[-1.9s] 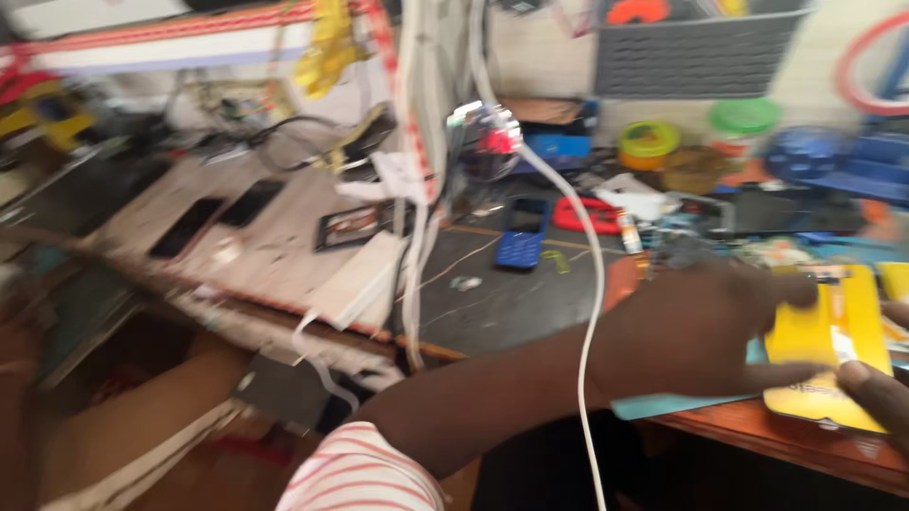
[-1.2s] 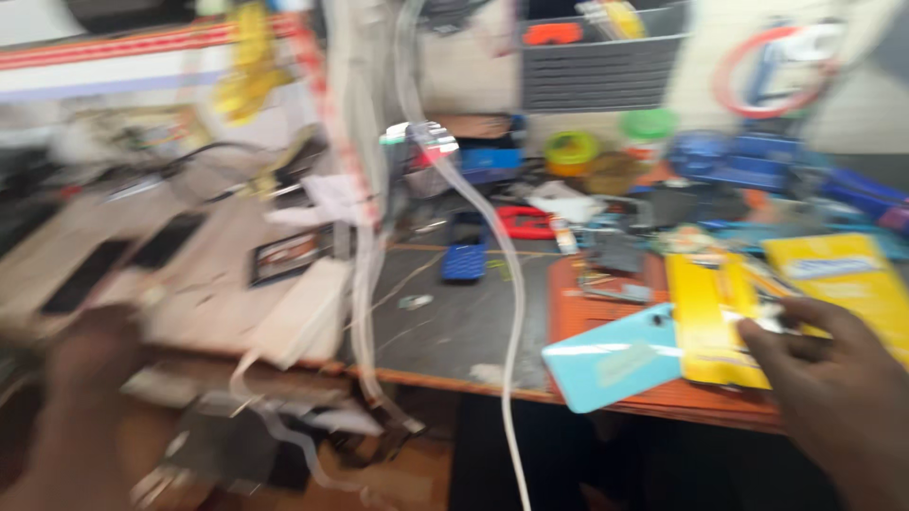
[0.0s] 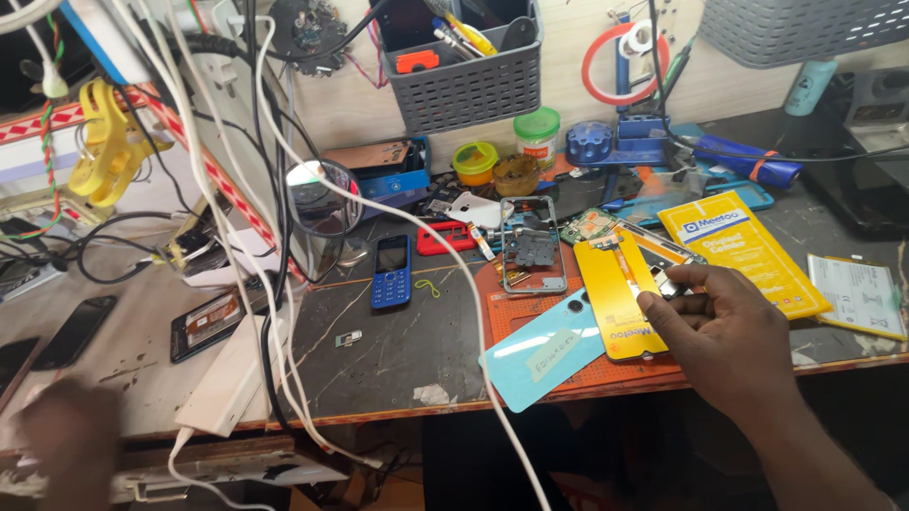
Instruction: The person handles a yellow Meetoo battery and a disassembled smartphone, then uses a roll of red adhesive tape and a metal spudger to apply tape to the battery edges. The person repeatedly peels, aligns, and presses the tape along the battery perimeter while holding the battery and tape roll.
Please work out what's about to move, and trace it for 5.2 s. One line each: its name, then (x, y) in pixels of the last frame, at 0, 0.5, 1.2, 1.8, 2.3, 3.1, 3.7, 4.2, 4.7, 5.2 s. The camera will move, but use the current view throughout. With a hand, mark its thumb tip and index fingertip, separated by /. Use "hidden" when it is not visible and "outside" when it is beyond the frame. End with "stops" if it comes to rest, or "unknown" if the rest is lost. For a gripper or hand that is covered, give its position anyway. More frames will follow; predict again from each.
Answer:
yellow Meetoo panel: (622, 297) (612, 272) (643, 257) (643, 257) (643, 257) (643, 255) (646, 273) (694, 286) (700, 263) (707, 284)
small whitish tape strip: hidden (350, 366) (697, 352) (681, 369) (672, 305) (716, 260) (674, 299) (725, 354) (784, 132) (774, 148)
left hand: (157, 353)/(132, 376) (284, 356)/(358, 375) (621, 349)/(664, 379) (667, 395)/(654, 401) (650, 319)/(648, 323) (632, 259)/(592, 240) (640, 278)/(606, 242) (706, 238)/(703, 228) (711, 235)/(714, 228) (744, 155)/(736, 153)
right hand: (648, 302)/(673, 282) (624, 287)/(653, 248) (713, 344)/(711, 367) (737, 352)/(718, 377) (717, 288)/(702, 315) (762, 256)/(735, 275) (711, 296)/(692, 307) (776, 364)/(759, 362) (854, 138)/(816, 132) (833, 157)/(791, 158)

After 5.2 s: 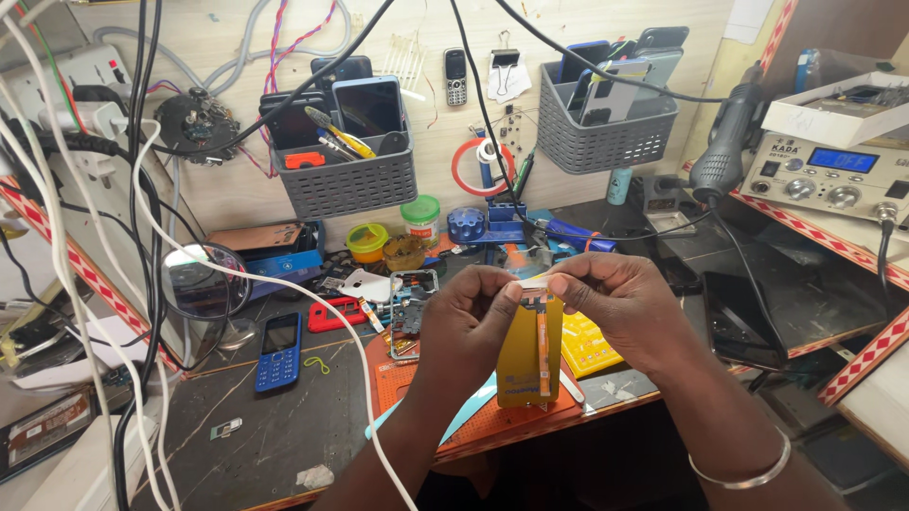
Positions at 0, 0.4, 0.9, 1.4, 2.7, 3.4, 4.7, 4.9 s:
yellow Meetoo panel: (528, 348) (531, 351) (531, 347) (524, 343) (520, 365) (531, 363) (421, 295) (445, 294)
small whitish tape strip: (534, 282) (537, 288) (539, 289) (531, 291) (521, 316) (538, 314) (365, 294) (389, 284)
disassembled smartphone with orange flex cable: (518, 304) (518, 304) (518, 304) (518, 304) (518, 304) (518, 304) (551, 290) (559, 313)
left hand: (518, 289)/(518, 285) (520, 297)/(519, 296) (520, 296)/(520, 295) (513, 302)/(511, 295) (513, 333)/(512, 320) (527, 344)/(523, 332) (387, 302)/(360, 283) (409, 300)/(386, 275)
right hand: (556, 286)/(548, 284) (561, 291)/(552, 289) (560, 288)/(553, 286) (554, 294)/(551, 283) (546, 324)/(545, 296) (550, 333)/(561, 285) (556, 318)/(585, 293) (564, 340)/(594, 301)

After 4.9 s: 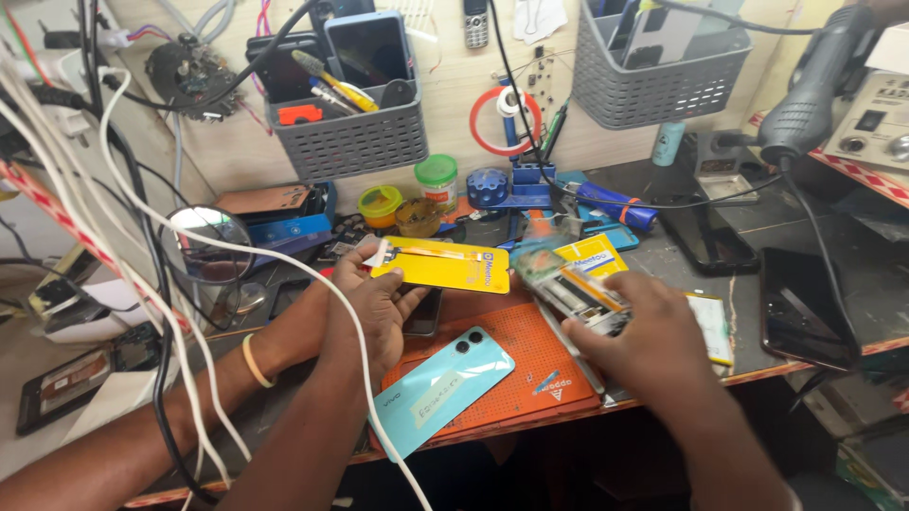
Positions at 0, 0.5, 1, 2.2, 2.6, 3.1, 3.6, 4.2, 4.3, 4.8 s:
yellow Meetoo panel: (442, 265) (505, 340) (480, 327) (494, 319) stops
red adhesive tape roll: (506, 121) (506, 121) (478, 89) (548, 252) (535, 250) (543, 257) (543, 259) (542, 271) (538, 260) (524, 275)
disassembled smartphone with orange flex cable: (572, 291) (533, 281) stops
left hand: (399, 272)/(377, 243) (474, 298)/(463, 263) (445, 290)/(426, 251) (520, 259)/(520, 245) (508, 247)/(507, 239) (499, 237)/(505, 237) (511, 244)/(512, 236) (524, 248)/(522, 240) (516, 240)/(519, 243) (512, 252)/(516, 232)
right hand: (569, 325)/(610, 282) (568, 159)/(576, 144) (503, 86)/(502, 90) (548, 286)/(578, 242) (631, 249)/(627, 238) (571, 287)/(568, 274) (562, 292)/(577, 261) (576, 278)/(583, 262) (561, 285)/(579, 251) (556, 291)/(561, 275)

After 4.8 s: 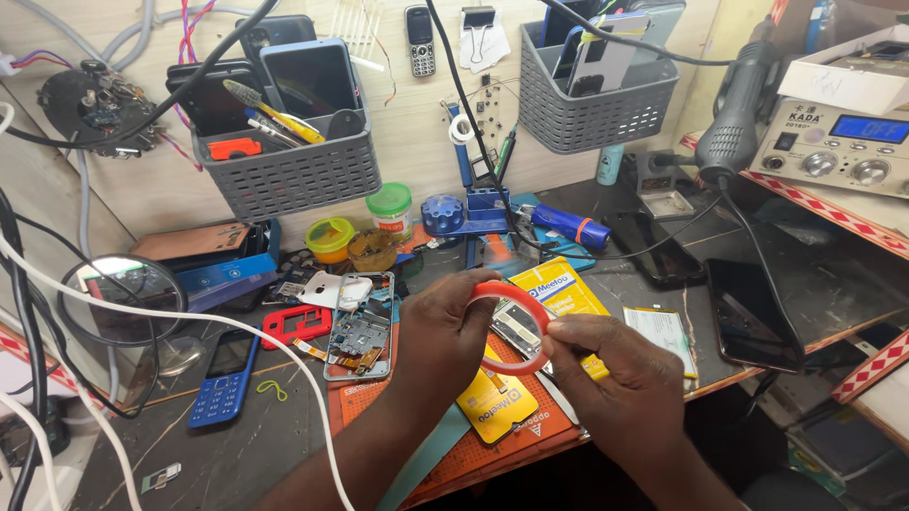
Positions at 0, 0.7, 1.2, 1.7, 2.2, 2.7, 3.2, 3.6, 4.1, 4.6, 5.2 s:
red adhesive tape roll: (508, 328) (532, 305) (528, 310) (532, 315) (537, 317) (527, 311) (525, 311) (534, 318) (685, 287) (456, 173) (433, 121)
left hand: (491, 299)/(494, 275) (529, 336)/(541, 313) (531, 342)/(546, 325) (531, 345)/(548, 323) (538, 346)/(549, 324) (528, 342)/(537, 313) (523, 347)/(536, 318) (538, 335)/(533, 309) outside outside outside
right hand: (549, 346)/(555, 326) (559, 337)/(565, 307) (560, 334)/(563, 319) (566, 334)/(572, 325) (569, 340)/(575, 331) (559, 352)/(581, 310) (557, 354)/(567, 347) (525, 374)/(548, 325) (631, 364)/(638, 346) (408, 317)/(493, 307) (331, 247)/(436, 252)

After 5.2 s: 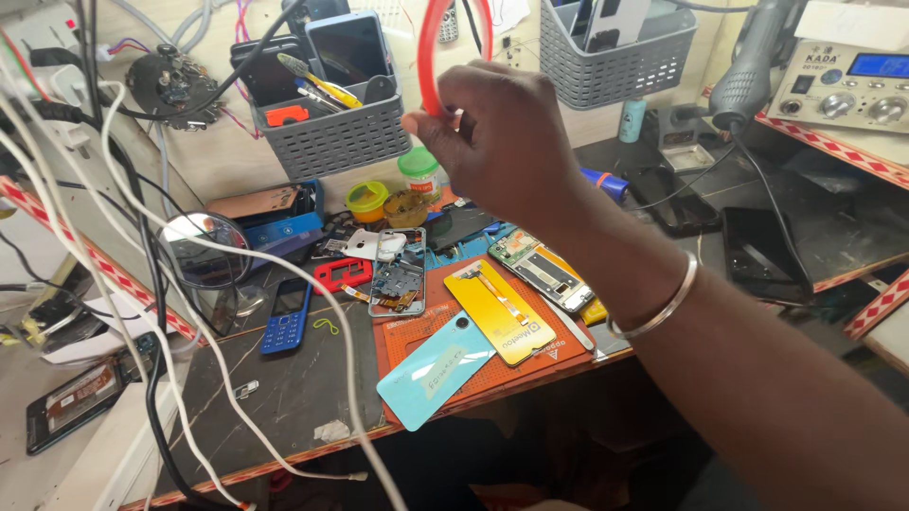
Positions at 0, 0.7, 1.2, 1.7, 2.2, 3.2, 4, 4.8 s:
yellow Meetoo panel: (498, 311) (498, 311) (498, 311) (498, 311) (498, 311) (477, 287) (493, 334) (491, 336)
red adhesive tape roll: (454, 50) (564, 240) (519, 239) (524, 264) (526, 287) (533, 333) (532, 351) (524, 349)
left hand: (592, 502)/(575, 472) (579, 321)/(566, 301) (492, 244)/(498, 215) (484, 258)/(480, 252) (474, 255)/(479, 251) (473, 266)/(453, 247) (478, 287)/(503, 273) (479, 279)/(501, 273)
right hand: (404, 121)/(457, 123) (551, 286)/(559, 273) (517, 288)/(514, 269) (513, 314)/(526, 295) (532, 286)/(532, 263) (541, 281)/(519, 292) (545, 290)/(519, 307) (537, 290)/(511, 305)

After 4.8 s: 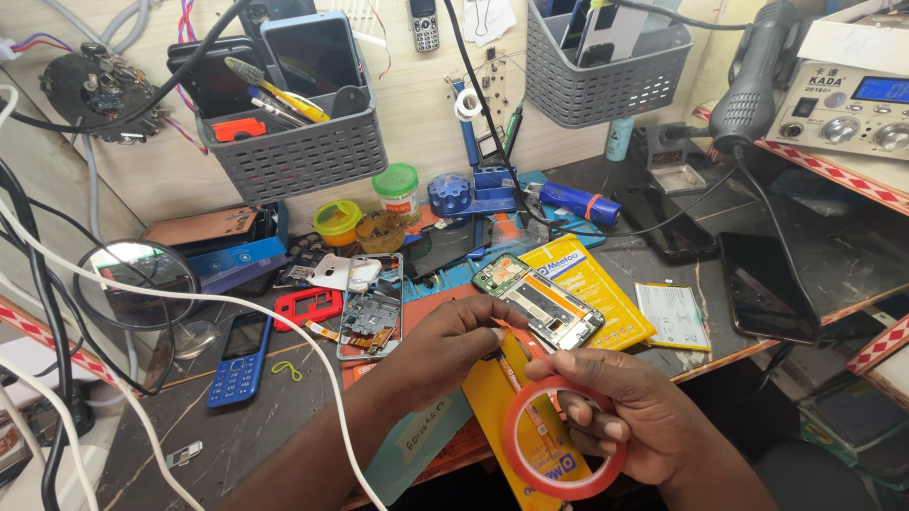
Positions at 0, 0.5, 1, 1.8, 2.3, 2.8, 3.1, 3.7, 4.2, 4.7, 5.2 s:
yellow Meetoo panel: (523, 423) (522, 419) (502, 394) (476, 350) (480, 354) (478, 363) (479, 367) (479, 367) (480, 368) (493, 370) (510, 387)
red adhesive tape roll: (564, 437) (561, 438) (571, 432) (606, 393) (616, 433) (586, 447) (585, 451) (584, 450) (582, 447) (589, 468) (573, 485)
left hand: (501, 341)/(527, 333) (500, 322)/(517, 330) (478, 307)/(488, 309) (439, 267)/(453, 267) (440, 267)/(455, 267) (444, 272)/(457, 272) (445, 275)/(460, 277) (445, 277)/(459, 278) (447, 278)/(460, 279) (452, 281)/(466, 281) (480, 302)/(487, 298)
right hand: (577, 359)/(542, 376) (572, 362)/(537, 377) (571, 391)/(543, 366) (617, 404)/(625, 353) (610, 442)/(603, 385) (591, 464)/(573, 411) (589, 464)/(571, 417) (585, 462)/(568, 416) (584, 462)/(569, 420) (573, 432)/(565, 394) (568, 433)/(555, 426)

